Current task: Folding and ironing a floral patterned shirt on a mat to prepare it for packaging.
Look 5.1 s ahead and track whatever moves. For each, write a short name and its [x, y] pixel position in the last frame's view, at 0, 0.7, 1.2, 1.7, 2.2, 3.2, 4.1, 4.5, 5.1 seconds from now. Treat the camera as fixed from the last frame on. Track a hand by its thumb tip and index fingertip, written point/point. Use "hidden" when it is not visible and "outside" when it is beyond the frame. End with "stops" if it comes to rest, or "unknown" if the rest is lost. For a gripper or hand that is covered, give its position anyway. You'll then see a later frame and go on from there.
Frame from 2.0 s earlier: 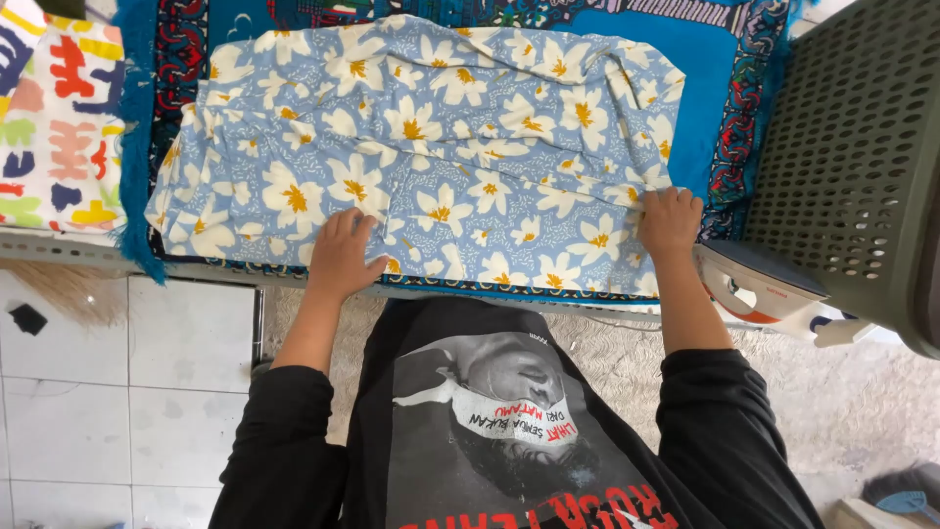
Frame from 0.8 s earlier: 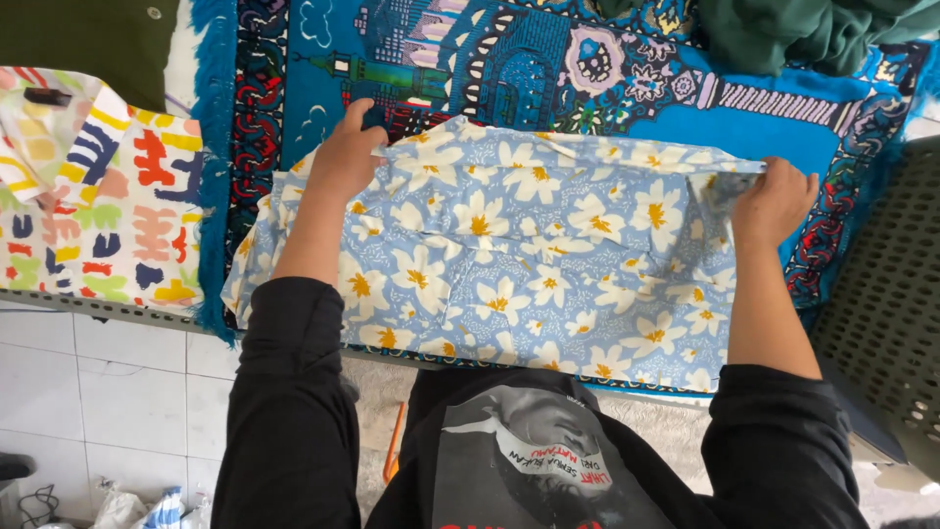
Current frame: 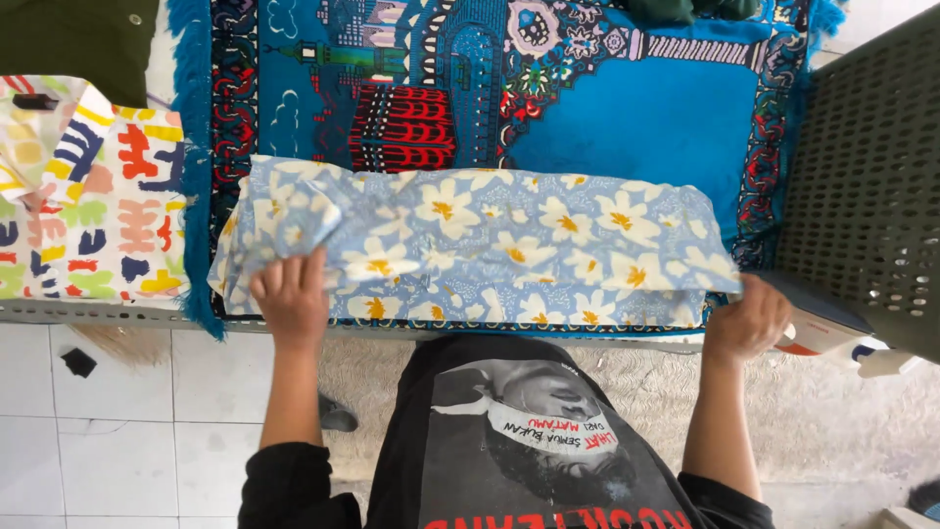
light blue floral shirt: [473, 247] [466, 267] [465, 270] [460, 263] [463, 264] [463, 263] [469, 271] [494, 273] [494, 272]
left hand: [313, 257]/[318, 245] [317, 330]/[338, 324] [320, 342]/[341, 331] [326, 343]/[334, 344] [316, 349]/[315, 344] [410, 314]/[399, 283] [399, 200]/[377, 204] [298, 211]/[309, 192] [289, 182]/[258, 199]
right hand: [755, 285]/[741, 279] [689, 349]/[681, 343] [704, 327]/[692, 322] [693, 346]/[681, 333] [696, 349]/[683, 340] [648, 312]/[665, 284] [692, 213]/[707, 226] [706, 222]/[720, 217] [727, 217]/[759, 209]

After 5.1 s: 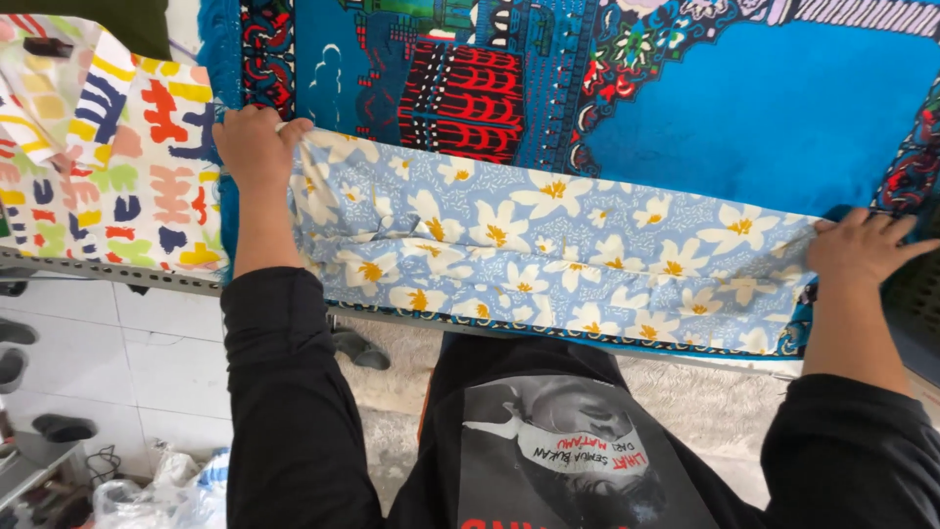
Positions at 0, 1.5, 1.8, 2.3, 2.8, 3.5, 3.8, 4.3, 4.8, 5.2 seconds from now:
light blue floral shirt: [536, 247] [503, 259] [483, 260] [479, 254] [498, 243] [505, 248] [504, 253] [482, 248] stops
left hand: [312, 116]/[277, 134] [345, 261]/[345, 252] [275, 248]/[282, 242] [291, 172]/[259, 140] [325, 226]/[296, 186] [259, 169]/[237, 139] [266, 158]/[262, 135] [248, 140]/[242, 109] [251, 123]/[249, 112] [246, 125]/[243, 109]
right hand: [831, 214]/[877, 209] [416, 243]/[412, 237] [449, 244]/[439, 234] [445, 205]/[440, 166] [409, 229]/[424, 176] [403, 324]/[367, 304] [405, 325]/[372, 301] [409, 331]/[370, 302] [393, 340]/[362, 301] [363, 270]/[348, 246]

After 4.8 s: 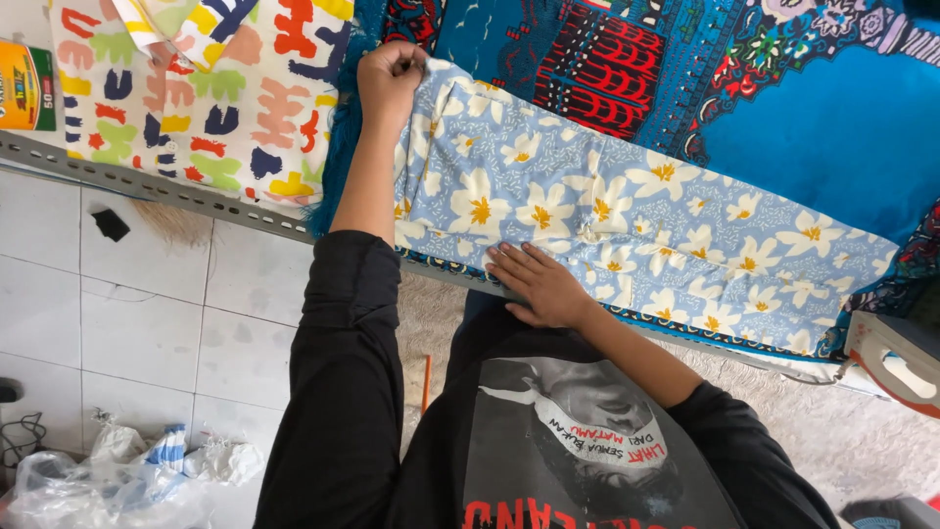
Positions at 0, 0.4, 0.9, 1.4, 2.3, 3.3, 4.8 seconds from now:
light blue floral shirt: [624, 220] [622, 216] [614, 215] [605, 215] [633, 225] [653, 226] [653, 226]
left hand: [422, 71]/[430, 59] [422, 70]/[424, 55] [405, 68]/[414, 57] [396, 67]/[412, 51] [424, 84]/[411, 75] [621, 212]/[620, 156] [518, 179]/[489, 143]
right hand: [509, 305]/[489, 261] [498, 230]/[495, 203] [502, 253]/[486, 233] [494, 265]/[489, 243] [655, 234]/[688, 204] [787, 248]/[839, 234] [678, 333]/[709, 309]

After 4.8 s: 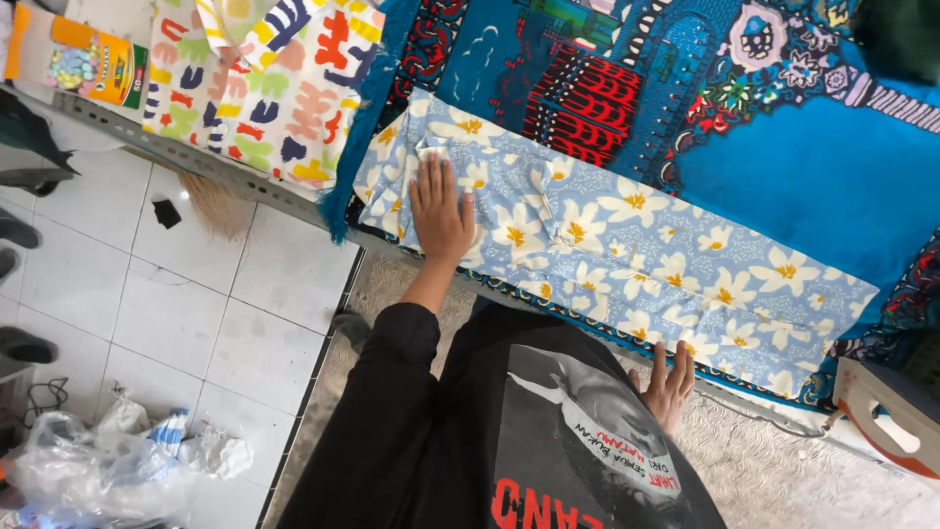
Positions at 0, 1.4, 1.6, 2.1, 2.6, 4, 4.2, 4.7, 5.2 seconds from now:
left hand: [469, 193]/[445, 159] [409, 119]/[418, 128] [405, 121]/[398, 102] [410, 115]/[387, 85] [425, 108]/[413, 105] [457, 127]/[447, 108] [460, 136]/[448, 107] [533, 229]/[532, 192] [481, 247]/[467, 217]
right hand: [630, 366]/[658, 342] [614, 344]/[634, 320] [614, 341]/[633, 319] [625, 324]/[644, 302] [599, 185]/[608, 160] [655, 223]/[690, 197] [658, 235]/[694, 208] [787, 450]/[833, 473] [906, 430]/[926, 433]

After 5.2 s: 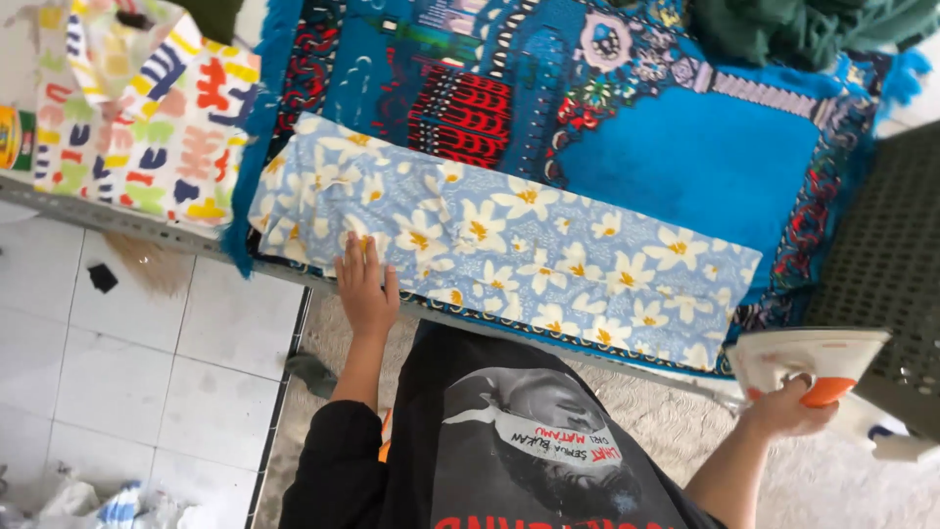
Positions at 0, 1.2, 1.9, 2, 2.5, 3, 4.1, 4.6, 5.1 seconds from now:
white and orange iron: [805, 367] [386, 149] [355, 136] [356, 136] [354, 134] [484, 166] [470, 165] [394, 146] [642, 229]
left hand: [391, 267]/[372, 239] [389, 214]/[354, 182] [387, 210]/[352, 181] [386, 208]/[351, 181] [383, 208]/[347, 179] [381, 207]/[341, 177] [376, 201]/[338, 175] stops
right hand: [807, 382]/[824, 382] [365, 150]/[372, 127] [319, 131]/[341, 114] [321, 130]/[344, 112] [314, 126]/[336, 110] [450, 170]/[468, 149] [432, 162]/[452, 147] [352, 142]/[379, 124] [610, 209]/[648, 212]

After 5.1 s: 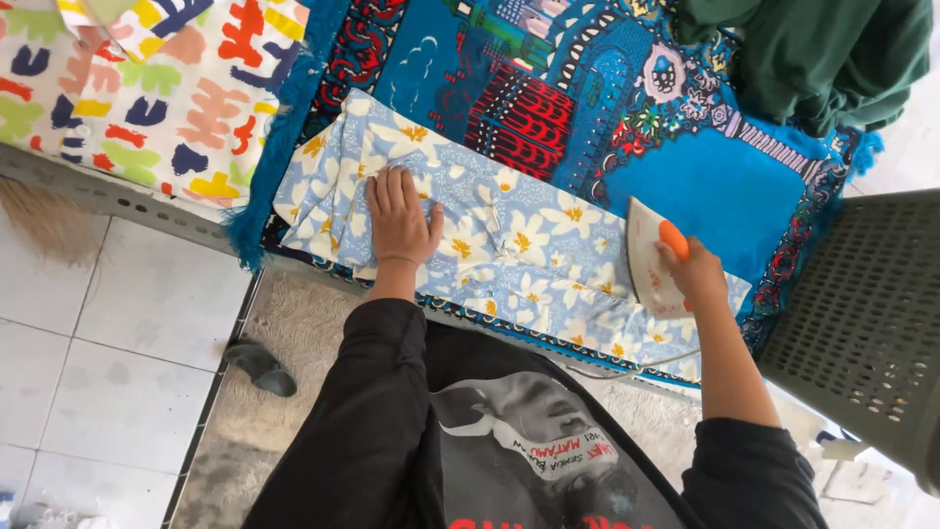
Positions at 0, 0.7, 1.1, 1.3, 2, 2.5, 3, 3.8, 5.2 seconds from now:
white and orange iron: [656, 259] [673, 433] [734, 391] [718, 384] [705, 380] stops
left hand: [439, 204]/[407, 169] [433, 204]/[423, 189] [458, 242]/[446, 209] [450, 292]/[428, 260] [333, 251]/[298, 225] [323, 246]/[289, 218] [311, 249]/[307, 209] [306, 218]/[314, 216] [376, 240]/[381, 202]
right hand: [655, 244]/[682, 250] [687, 447]/[695, 452] [743, 412]/[773, 418] [721, 402]/[747, 410] [641, 392]/[668, 410] [460, 307]/[461, 292] [437, 252]/[434, 249] [406, 278]/[410, 271] [388, 275]/[409, 229]

